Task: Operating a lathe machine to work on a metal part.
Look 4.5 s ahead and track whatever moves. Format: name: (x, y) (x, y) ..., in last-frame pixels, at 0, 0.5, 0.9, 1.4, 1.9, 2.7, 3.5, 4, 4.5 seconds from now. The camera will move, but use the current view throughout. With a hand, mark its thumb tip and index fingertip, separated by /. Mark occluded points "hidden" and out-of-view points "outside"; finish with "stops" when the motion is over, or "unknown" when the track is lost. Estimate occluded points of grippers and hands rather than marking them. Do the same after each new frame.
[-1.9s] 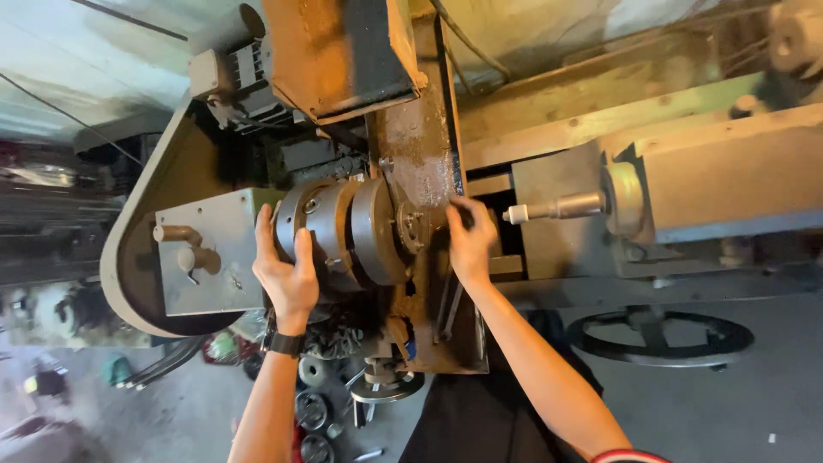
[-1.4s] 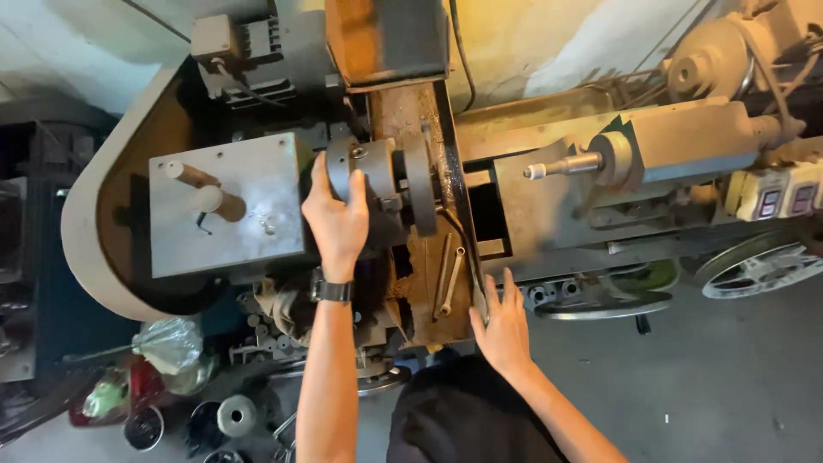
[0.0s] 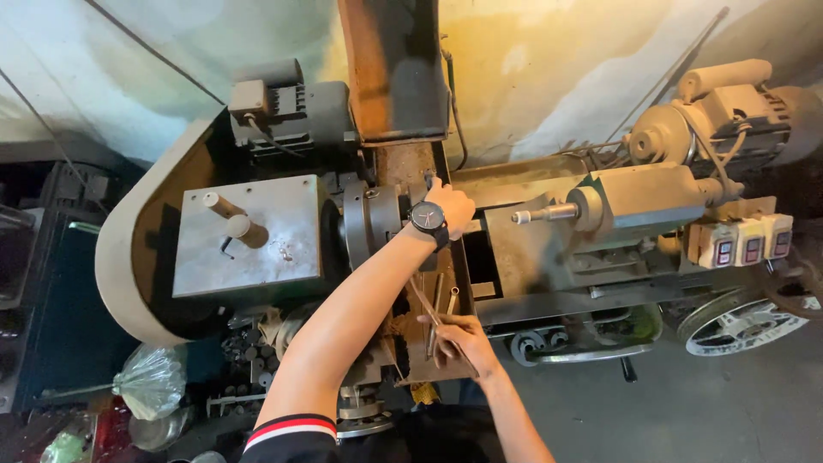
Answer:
round lathe chuck with fixture plate: (378, 219) (378, 219) (378, 219) (378, 219) (378, 219) (419, 215) (408, 226) (406, 232) (403, 225)
large dark hex key: (433, 315) (431, 306) (434, 302) (473, 316) (459, 264) (467, 269) stops
silver combination wrench: (451, 305) (451, 305) (451, 305) (451, 305) (451, 305) (457, 324) (481, 252) (466, 244) (479, 255)
left hand: (451, 224)/(455, 219) (449, 225)/(452, 220) (448, 227)/(449, 222) (483, 216)/(472, 204) (311, 251)/(296, 238) (379, 200)/(361, 180) (374, 193)/(349, 188) (378, 196)/(355, 197) (393, 228)/(368, 210)
right hand: (445, 329)/(425, 322) (440, 323)/(427, 316) (436, 316)/(421, 312) (482, 352)/(481, 354) (462, 292)/(463, 289) (450, 311)/(438, 300) (467, 279)/(466, 245) (459, 268)/(458, 238) (476, 274)/(472, 245)

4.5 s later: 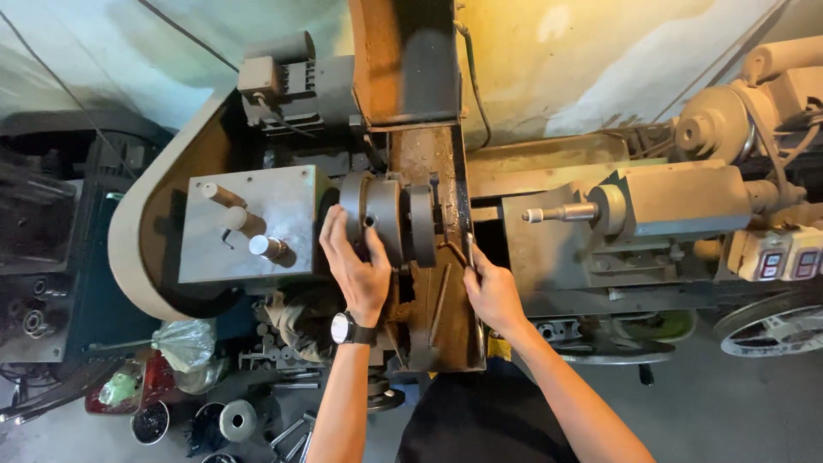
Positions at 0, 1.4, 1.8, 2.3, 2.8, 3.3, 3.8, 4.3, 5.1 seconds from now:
silver combination wrench: (471, 252) (473, 205) (464, 308) stops
left hand: (375, 224)/(348, 205) (441, 199)/(432, 186) stops
right hand: (469, 268)/(470, 237) (451, 243)/(470, 200) (464, 242)/(462, 237) (459, 222)/(457, 215) (460, 221)/(456, 217) (457, 223)/(453, 219) (461, 228)/(457, 221) (461, 225)/(453, 223) (456, 222)/(454, 219)

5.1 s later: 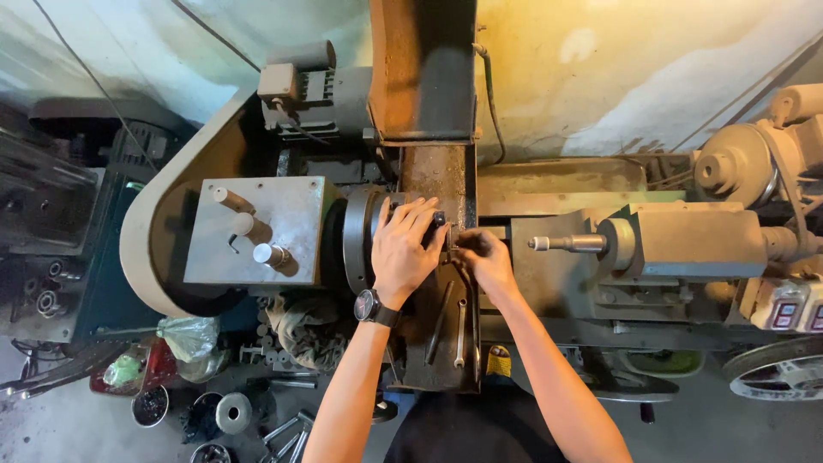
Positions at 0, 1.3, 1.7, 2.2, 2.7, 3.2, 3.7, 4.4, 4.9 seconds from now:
right hand: (460, 242)/(459, 238) (460, 243)/(459, 242) (464, 241)/(461, 241) (470, 225)/(465, 233) (460, 219)/(460, 214) (462, 218)/(460, 218) (464, 219)/(461, 216) (463, 219)/(459, 218) (452, 258)/(453, 223)

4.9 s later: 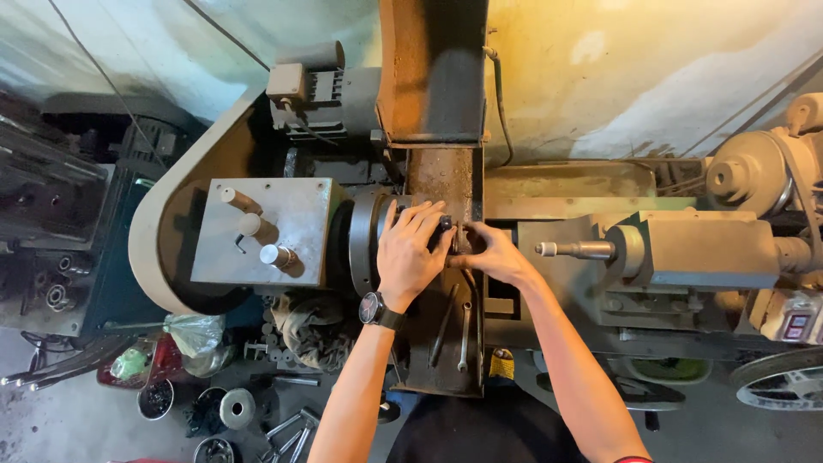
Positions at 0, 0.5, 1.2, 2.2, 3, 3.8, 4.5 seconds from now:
metal connecting rod: hidden (437, 330) (410, 382) (327, 401) (138, 436) (144, 408) (263, 389)
round perforated clamp plate: (460, 242) (458, 326) hidden (452, 311) stops
dirty gray-brown rag: (309, 327) (309, 327) (309, 327) (291, 338) hidden (328, 354) (300, 299)
left hand: (449, 230)/(442, 215) (477, 263)/(479, 246) (414, 420)/(424, 401) (327, 402)/(347, 387) (150, 435)/(129, 432) (166, 411)/(176, 395) (249, 406)/(237, 393)
right hand: (454, 263)/(456, 227) (437, 345)/(447, 304) (447, 326)/(453, 303) (300, 324)/(292, 308) unknown

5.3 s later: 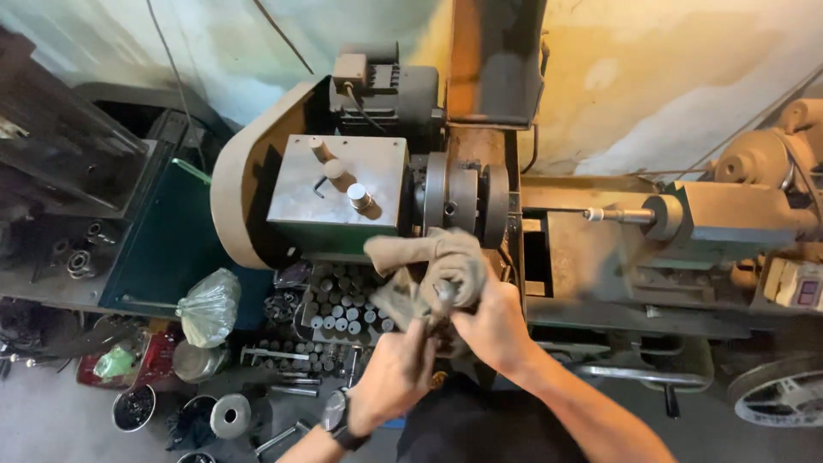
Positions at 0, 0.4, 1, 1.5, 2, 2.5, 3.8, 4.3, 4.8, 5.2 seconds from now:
metal connecting rod: (433, 311) (441, 283) (533, 318) (457, 313) (387, 308) (323, 353) (445, 304) (522, 287) (527, 281) (543, 279)
steel pin with roller bearing: (359, 195) (359, 195) (359, 195) (359, 195) (359, 195) (359, 195) (488, 292) (533, 295) (543, 284) (549, 284)
dirty gray-brown rag: (435, 277) (491, 376) (515, 345) (539, 316) (466, 336) (315, 275) (313, 313) stops
left hand: (430, 340)/(425, 340) (448, 289)/(455, 286) (520, 321)/(540, 307) (515, 316)/(521, 285) (388, 309)/(397, 292) (338, 342)/(338, 330) (480, 295)/(477, 280) (554, 293)/(539, 274) (523, 274)/(514, 259) (545, 278)/(535, 265)
right hand: (436, 302)/(445, 271) (520, 372)/(503, 327) unknown

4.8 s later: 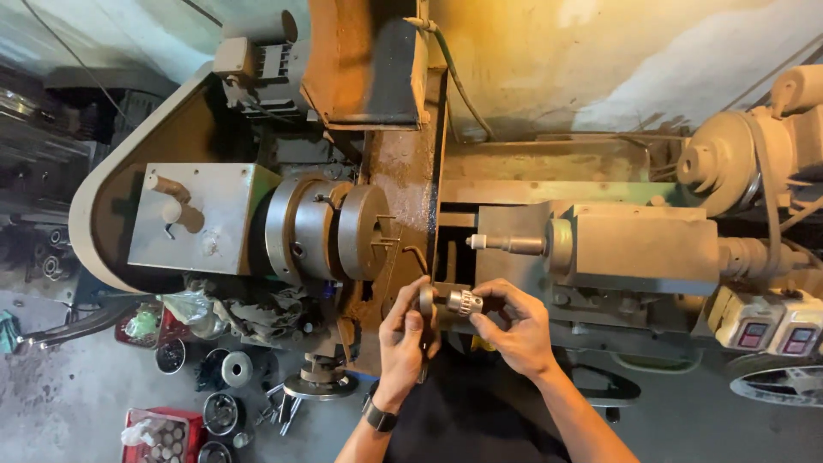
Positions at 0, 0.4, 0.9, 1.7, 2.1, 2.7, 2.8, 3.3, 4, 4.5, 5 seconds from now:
metal connecting rod: (427, 311) (442, 312) (445, 316) (448, 287) (457, 309) (458, 313) (458, 313) (457, 317) (475, 344) (463, 320) (475, 323)
steel pin with roller bearing: (464, 302) (460, 309) (461, 312) (461, 283) (471, 308) (465, 311) (465, 311) (466, 312) (461, 334) (477, 327) (489, 331)
left hand: (414, 309)/(424, 279) (436, 317)/(443, 289) (441, 322)/(447, 294) (452, 299)/(450, 277) (451, 323)/(448, 296) (461, 329)/(446, 306) (462, 331)/(445, 306) (464, 333)/(448, 312) (485, 364)/(498, 360) (457, 339)/(454, 308) (461, 349)/(462, 314)
right hand: (473, 319)/(476, 298) (465, 326)/(468, 301) (468, 328)/(469, 304) (469, 298)/(469, 279) (490, 277)/(469, 286) (491, 290)/(467, 297) (491, 292)/(468, 298) (491, 285)/(471, 300) (502, 325)/(486, 325) (496, 297)/(474, 300) (521, 305)/(490, 311)

